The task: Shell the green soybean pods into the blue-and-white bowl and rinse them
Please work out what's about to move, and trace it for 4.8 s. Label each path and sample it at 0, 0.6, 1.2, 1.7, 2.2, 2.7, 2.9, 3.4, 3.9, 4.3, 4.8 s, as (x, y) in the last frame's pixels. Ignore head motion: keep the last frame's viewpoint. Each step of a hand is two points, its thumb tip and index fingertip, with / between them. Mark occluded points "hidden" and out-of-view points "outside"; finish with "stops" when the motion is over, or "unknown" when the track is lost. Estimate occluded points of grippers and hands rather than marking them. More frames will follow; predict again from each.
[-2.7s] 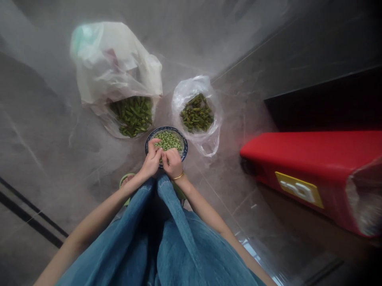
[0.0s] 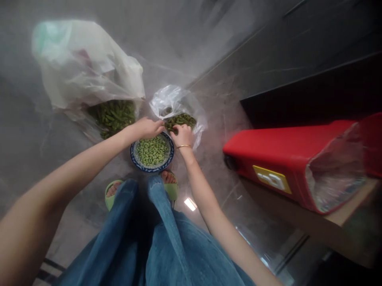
green soybean pod: (175, 130) (181, 129) (178, 130) (153, 143) (152, 153) (134, 149) (134, 148) (150, 153) (113, 128) hidden hidden
green soybean pod: hidden hidden hidden hidden hidden hidden hidden hidden hidden (166, 125) (176, 121)
left hand: (163, 129)/(162, 124) (151, 128)/(157, 124) (148, 137)/(154, 134) (149, 146)/(153, 135) (147, 154)/(156, 150) (132, 142)/(131, 136) (130, 141)/(128, 136) (148, 152)/(153, 149) (117, 135)/(112, 125) (117, 135)/(111, 123) (129, 139)/(130, 126)
right hand: (171, 132)/(172, 128) (176, 128)/(176, 128) (181, 122)/(177, 125) (155, 139)/(158, 143) (149, 150)/(154, 160) (135, 153)/(137, 160) (134, 148)/(138, 158) (148, 151)/(144, 153) (154, 137)/(154, 138) (165, 128)/(166, 127) (179, 119)/(179, 119)

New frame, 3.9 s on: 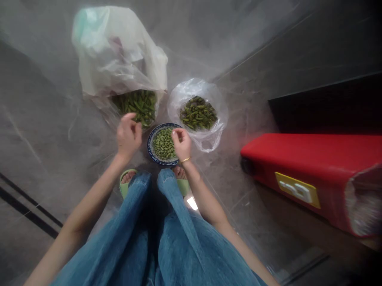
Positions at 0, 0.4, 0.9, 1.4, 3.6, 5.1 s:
green soybean pod: hidden (184, 120) (196, 116) (175, 144) (161, 148) hidden
left hand: (139, 125)/(135, 115) (138, 126)/(134, 113) (150, 130)/(152, 117) (169, 148)/(176, 142) (160, 143)/(160, 137) (146, 130)/(145, 117)
right hand: (173, 131)/(173, 132) (182, 123)/(183, 122) (200, 114)/(200, 115) (173, 136)/(174, 148) unknown

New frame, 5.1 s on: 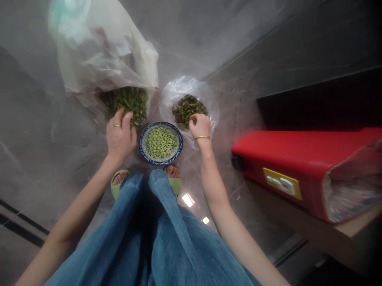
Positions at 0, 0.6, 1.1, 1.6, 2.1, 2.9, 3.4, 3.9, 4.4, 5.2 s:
green soybean pod: (193, 119) (197, 110) (162, 142) (163, 142) (161, 142) (158, 144) (116, 116) hidden hidden hidden
green soybean pod: hidden hidden hidden hidden hidden hidden hidden (191, 110) (163, 137) (158, 142)
left hand: (136, 129)/(134, 115) (149, 136)/(153, 126) (160, 144)/(164, 136) (158, 147)/(166, 136) (158, 147)/(164, 136) (154, 147)/(160, 135) (122, 126)/(122, 112) (133, 128)/(137, 120) (160, 141)/(162, 135) (157, 146)/(161, 136)
right hand: (191, 120)/(189, 118) (191, 109)/(191, 111) (165, 139)/(162, 146) (162, 140)/(163, 149) (161, 140)/(162, 153) (159, 144)/(162, 154) (179, 124)/(177, 124) (184, 111)/(185, 111) (165, 136)/(163, 143) (160, 139)/(159, 150)

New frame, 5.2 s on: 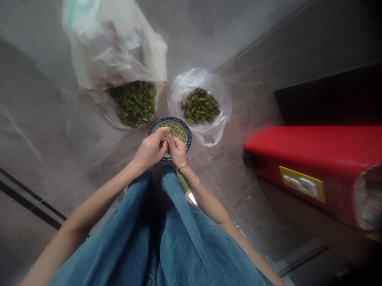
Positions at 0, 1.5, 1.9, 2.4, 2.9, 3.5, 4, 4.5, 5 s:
green soybean pod: (167, 137) (121, 113) hidden hidden hidden hidden hidden hidden hidden
green soybean pod: hidden hidden (190, 112) (173, 130) (171, 136) (166, 142) (168, 142) (169, 141) (172, 141)
left hand: (165, 142)/(170, 131) (126, 119)/(125, 110) (146, 123)/(150, 117) (169, 137)/(174, 127) (167, 140)/(171, 135) (164, 143)/(160, 134) (165, 143)/(161, 135) (167, 142)/(168, 144) (167, 142)/(169, 143)
right hand: (169, 134)/(168, 146) (183, 124)/(181, 122) (188, 111)/(189, 113) (173, 131)/(174, 132) (173, 132)/(169, 143) (166, 143)/(171, 150) (168, 143)/(173, 150) (170, 142)/(169, 141) (170, 140)/(172, 139)

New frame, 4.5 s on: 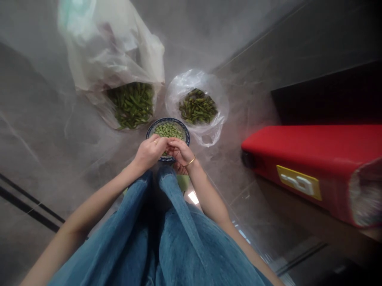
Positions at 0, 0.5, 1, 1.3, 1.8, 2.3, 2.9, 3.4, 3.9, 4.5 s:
green soybean pod: (168, 142) (170, 141) (146, 125) (123, 108) hidden hidden hidden hidden hidden hidden
green soybean pod: hidden hidden hidden hidden (194, 118) (171, 137) (168, 141) (167, 141) (166, 147) (168, 148)
left hand: (165, 142)/(166, 145) (166, 143)/(167, 143) (145, 127)/(147, 128) (123, 114)/(127, 107) (151, 126)/(156, 120) (169, 140)/(172, 134) (167, 142)/(171, 137) (167, 138)/(167, 136) (167, 145)/(164, 140) (165, 150)/(167, 146)
right hand: (168, 143)/(168, 141) (168, 141)/(171, 140) (167, 142)/(168, 139) (191, 122)/(188, 121) (191, 117)/(190, 117) (174, 131)/(172, 142) (172, 136)/(170, 149) (169, 144)/(167, 152) stops

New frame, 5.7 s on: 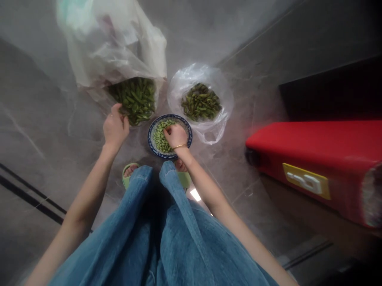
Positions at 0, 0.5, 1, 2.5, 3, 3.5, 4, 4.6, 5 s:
green soybean pod: hidden hidden hidden hidden hidden (190, 98) (188, 104) (169, 126) (167, 129)
left hand: (126, 119)/(122, 107) (130, 121)/(129, 113) (155, 123)/(156, 114) (132, 113)/(122, 105) (141, 117)/(145, 108) (150, 122)/(155, 115) (153, 123)/(157, 114) (162, 135)/(167, 127) (162, 137)/(170, 125)
right hand: (164, 129)/(165, 133) (170, 127)/(169, 129) (158, 92)/(150, 84) (172, 111)/(170, 107) (190, 100)/(189, 99) (188, 99)/(188, 98) (187, 101)/(185, 103) (167, 124)/(170, 135) (166, 125)/(166, 136)

